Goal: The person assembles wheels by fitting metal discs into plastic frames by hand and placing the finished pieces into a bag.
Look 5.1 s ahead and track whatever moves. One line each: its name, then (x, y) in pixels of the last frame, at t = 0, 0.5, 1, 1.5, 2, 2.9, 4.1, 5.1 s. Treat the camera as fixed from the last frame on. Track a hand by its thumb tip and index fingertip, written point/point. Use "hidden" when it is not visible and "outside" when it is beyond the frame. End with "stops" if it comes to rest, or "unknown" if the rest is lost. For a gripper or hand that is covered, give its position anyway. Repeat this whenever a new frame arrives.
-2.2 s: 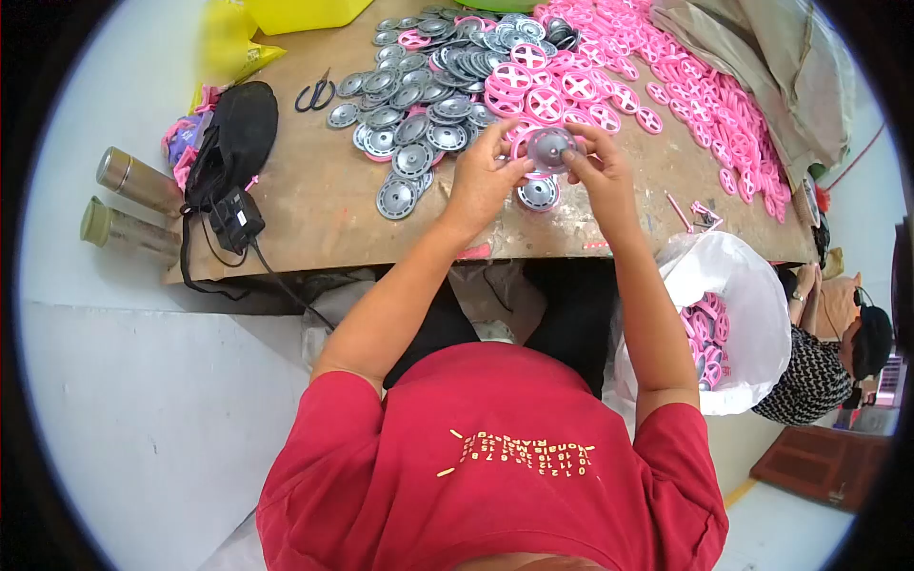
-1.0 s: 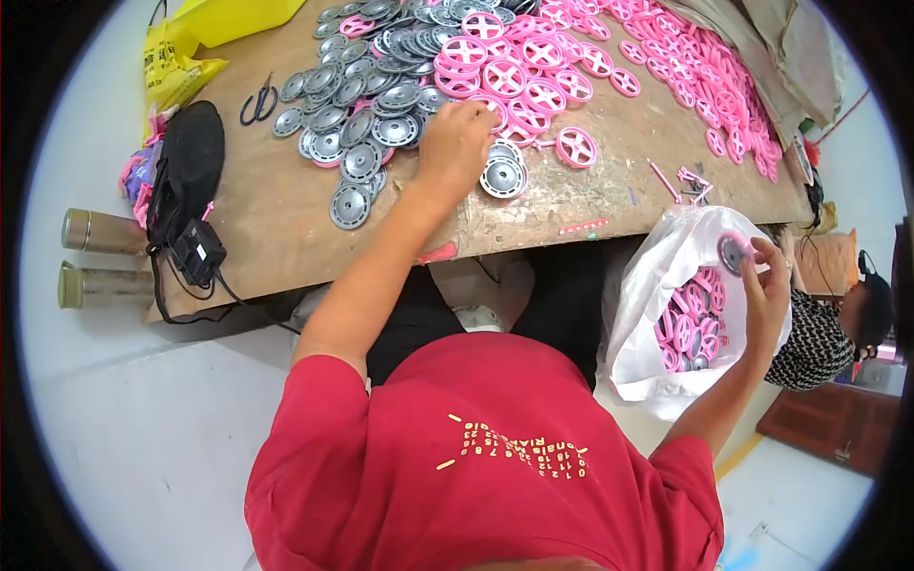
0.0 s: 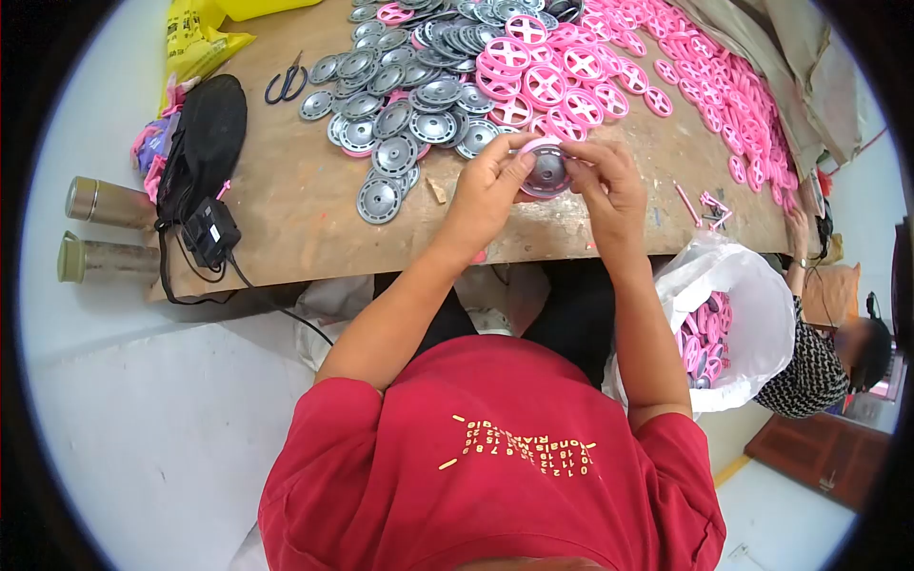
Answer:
gray metal disc: (546, 170) (569, 178) (746, 289) hidden hidden hidden hidden hidden
pink plastic wheel frame: (543, 166) (572, 176) (752, 288) hidden hidden hidden hidden hidden
gray metal disc: (539, 160) (539, 160) (542, 158) (537, 155) (527, 145) (542, 165) (714, 316) hidden
pink plastic wheel frame: hidden hidden (549, 181) (544, 180) (538, 195) (519, 168) (714, 319) hidden
pink plastic wheel frame: (611, 162) (611, 162) (611, 162) (611, 162) (611, 162) (611, 162) (611, 162) (437, 185)
left hand: (531, 153)/(539, 140) (564, 196)/(558, 157) (533, 182)/(540, 160) (529, 194)/(533, 192) (521, 212)/(529, 205) (488, 167)/(498, 165) (556, 199)/(557, 174) (425, 188)/(419, 170)
right hand: (571, 166)/(568, 141) (589, 190)/(594, 162) (759, 293)/(767, 274) (552, 164)/(536, 141) (532, 168)/(531, 143) (567, 169)/(568, 153) (731, 258)/(736, 241) (490, 137)/(491, 102)

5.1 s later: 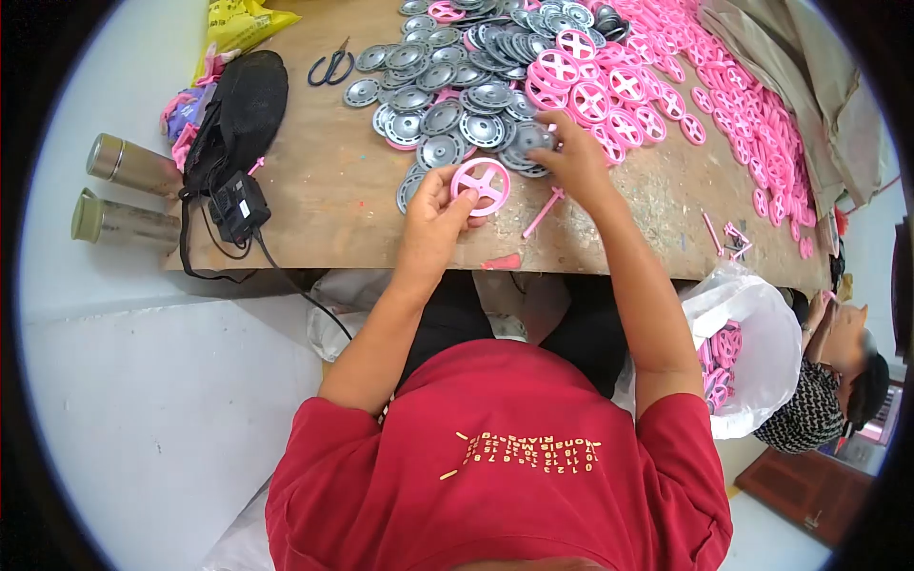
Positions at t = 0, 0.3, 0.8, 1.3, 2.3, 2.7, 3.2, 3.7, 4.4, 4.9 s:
pink plastic wheel frame: (480, 187) (524, 178) (580, 215) (611, 224) hidden hidden hidden hidden hidden hidden
gray metal disc: (533, 144) (587, 153) (581, 221) (612, 228) hidden hidden hidden hidden hidden hidden
pink plastic stick: (543, 213) (543, 213) (543, 213) (543, 213) (575, 203) (728, 218) stops
gray metal disc: (440, 151) (440, 151) (440, 151) (440, 151) (444, 146) (527, 169) (679, 229) (620, 214) (655, 249) hidden
pink plastic wheel frame: hidden hidden (594, 149) (594, 149) (594, 149) (594, 149) (610, 147) (619, 210) (656, 247) hidden
left hand: (472, 189)/(466, 170) (516, 179)/(514, 161) (580, 204)/(588, 193) (606, 245)/(605, 211) (458, 166)/(439, 128) (542, 189)/(530, 150) (609, 159)/(618, 149) (610, 203)/(615, 189) (638, 263)/(645, 227) (599, 149)/(599, 135)
right hand: (535, 147)/(540, 112) (595, 161)/(597, 129) (602, 216)/(596, 198) (632, 242)/(638, 214) (591, 209)/(592, 198) (646, 220)/(653, 182) (693, 239)/(694, 226) (643, 218)/(647, 192) (673, 263)/(675, 236) (734, 266)/(736, 249)

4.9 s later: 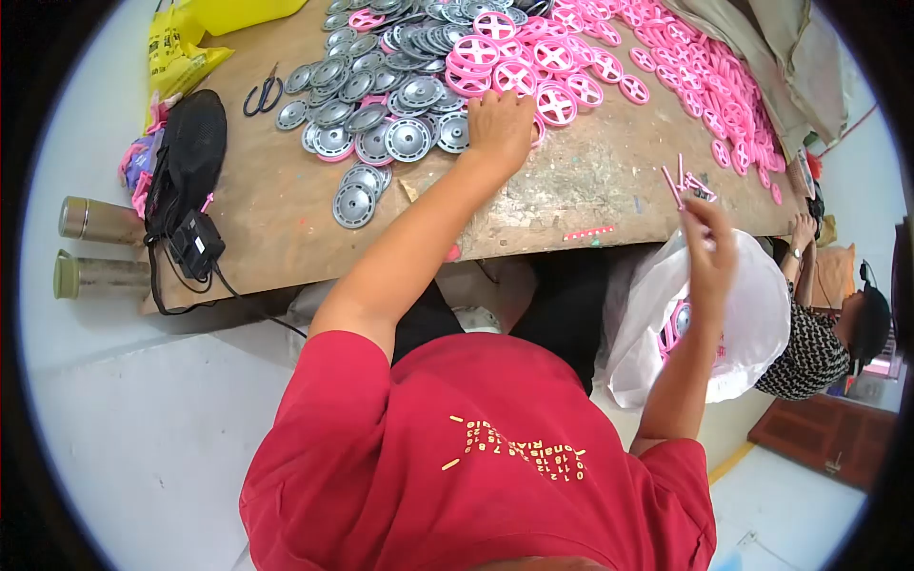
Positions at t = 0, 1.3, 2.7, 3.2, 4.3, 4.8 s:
pink plastic wheel frame: (526, 128) (488, 152) (735, 290) hidden hidden hidden
gray metal disc: (454, 133) (534, 146) hidden hidden hidden hidden
gray metal disc: hidden hidden (482, 142) (483, 139) (575, 160) (559, 184)
pink plastic wheel frame: hidden (476, 106) (476, 106) (475, 108) (551, 154) (558, 180)
left hand: (528, 124)/(527, 111) (483, 157)/(476, 137) (473, 128)/(472, 104) (463, 121)/(462, 113) (546, 167)/(542, 140) (543, 189)/(545, 154)
right hand: (688, 218)/(688, 200) (559, 150)/(564, 126) (756, 271)/(768, 258) (492, 157)/(481, 129) (595, 151)/(585, 149) (576, 165)/(568, 157)

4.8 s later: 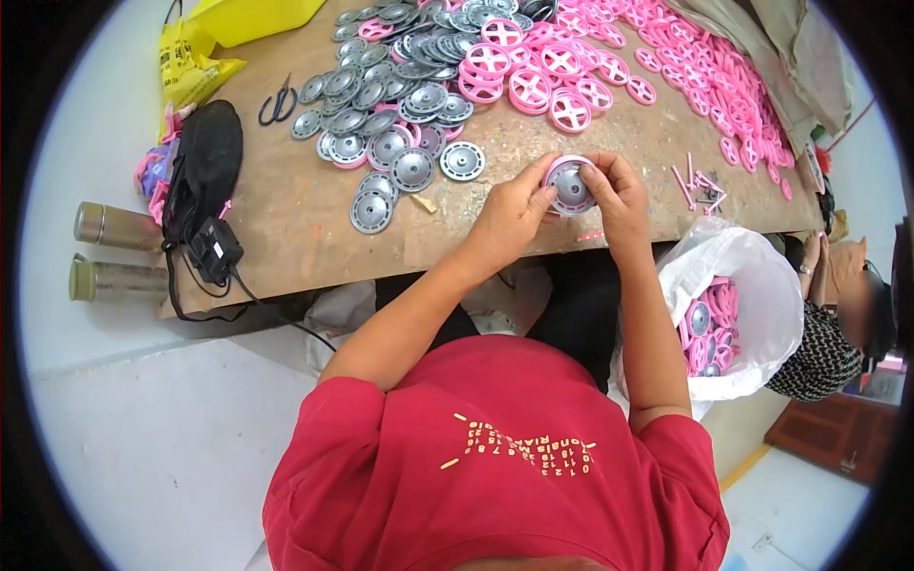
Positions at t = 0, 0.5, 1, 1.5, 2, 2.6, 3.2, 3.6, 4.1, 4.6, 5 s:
gray metal disc: (570, 186) (565, 187) (664, 237) hidden hidden hidden hidden hidden hidden hidden hidden
pink plastic wheel frame: (568, 181) (565, 184) (662, 236) hidden hidden hidden hidden hidden hidden hidden hidden
pink wheel with gray disc: (387, 147) (387, 147) (387, 147) (390, 142) (454, 125) (553, 177) hidden hidden hidden hidden hidden
pink plastic wheel frame: hidden hidden hidden hidden (383, 137) (383, 137) (400, 138) (386, 148) (452, 145) (502, 170) (594, 186)
gray metal disc: hidden hidden hidden hidden hidden (441, 147) (441, 147) (437, 141) (458, 145) (500, 174) (589, 189)
left hand: (554, 191)/(555, 156) (557, 199)/(557, 163) (584, 233)/(586, 186) (391, 157)/(370, 122) (440, 134)/(429, 105) (517, 180)/(511, 155) (401, 145)/(386, 111) (382, 144)/(367, 134) (438, 143)/(437, 134) (486, 166)/(489, 146) (536, 209)/(518, 154)
right hand: (585, 166)/(578, 159) (582, 186)/(580, 166) (687, 230)/(683, 220) (639, 206)/(636, 191) (475, 130)/(470, 113) (571, 170)/(563, 160) (677, 208)/(680, 183) (464, 152)/(439, 126) (479, 151)/(476, 118) (520, 161)/(515, 147) (618, 202)/(621, 169)

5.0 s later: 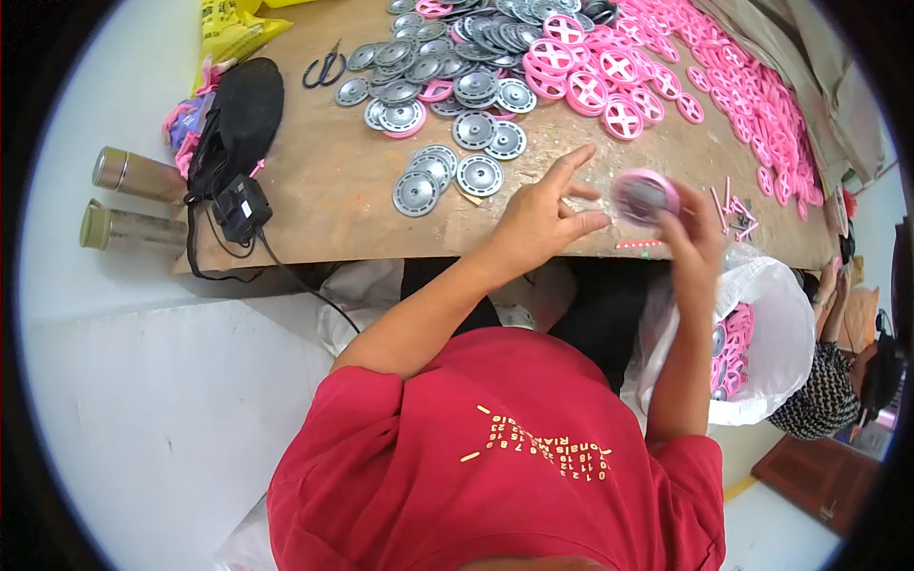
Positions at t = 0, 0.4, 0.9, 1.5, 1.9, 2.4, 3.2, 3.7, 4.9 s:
pink plastic wheel frame: (646, 197) (764, 330) hidden hidden hidden hidden hidden hidden hidden
pink plastic wheel frame: (404, 123) (404, 123) (467, 130) (490, 153) (462, 186) (529, 168) (695, 236) hidden hidden
gray metal disc: hidden hidden hidden hidden (526, 100) (537, 175) (698, 237) hidden hidden
gray metal disc: hidden hidden hidden hidden hidden hidden (508, 143) (508, 143) (559, 141)
left hand: (590, 211)/(578, 154) (391, 127)/(373, 90) (461, 134)/(458, 103) (496, 154)/(496, 137) (459, 189)/(462, 169) (520, 164)/(533, 149) (581, 207)/(579, 173) (453, 122)/(452, 107) (549, 158)/(542, 131)
right hand: (668, 216)/(674, 185) (791, 314)/(804, 302) (636, 130)/(641, 116) (529, 162)/(524, 106) (544, 108)/(525, 90) (565, 170)/(554, 138) (715, 251)/(720, 225) (755, 244)/(760, 226) (578, 154)/(568, 141)

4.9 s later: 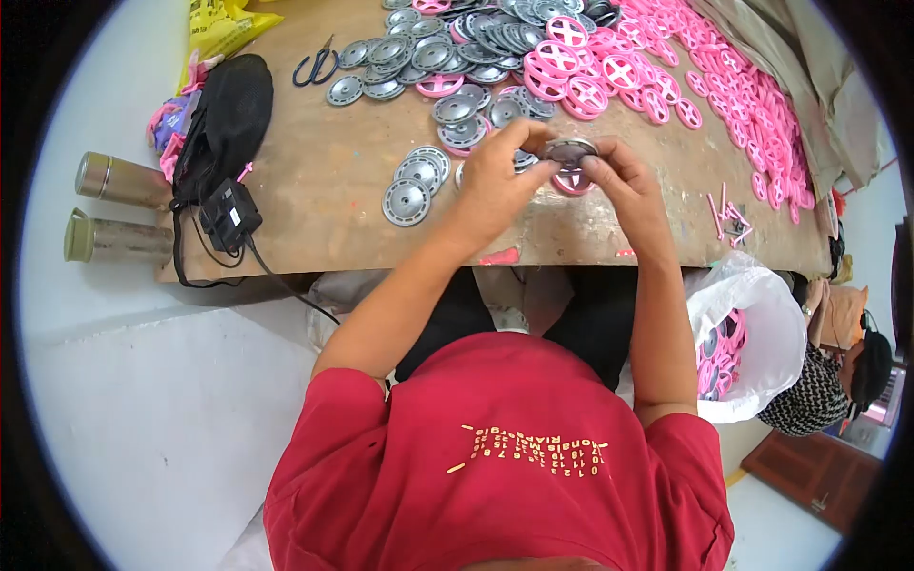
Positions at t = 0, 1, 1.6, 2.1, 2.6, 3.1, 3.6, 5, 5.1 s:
gray metal disc: (568, 151) (611, 195) (707, 240) hidden hidden hidden hidden hidden hidden
pink plastic wheel frame: (573, 177) (615, 191) (705, 240) hidden hidden hidden hidden hidden hidden
pink plastic wheel frame: hidden hidden (583, 100) (583, 100) (575, 118) (434, 163) (556, 195) hidden hidden
gray metal disc: hidden (518, 151) (518, 151) (518, 151) (518, 151) (512, 147) (561, 197) hidden hidden
left hand: (558, 170)/(551, 141) (599, 192)/(602, 170) (612, 246)/(618, 193) (522, 165)/(524, 142) (507, 176)/(508, 143) (428, 163)/(428, 153) (545, 190)/(547, 173) (470, 144)/(465, 127) (461, 140)/(455, 125)
right hand: (587, 165)/(576, 151) (631, 192)/(624, 175) (721, 253)/(730, 229) (687, 188)/(690, 168) (597, 138)/(601, 126) (523, 158)/(518, 134) (585, 195)/(586, 177) (609, 212)/(612, 182) (544, 192)/(544, 155)

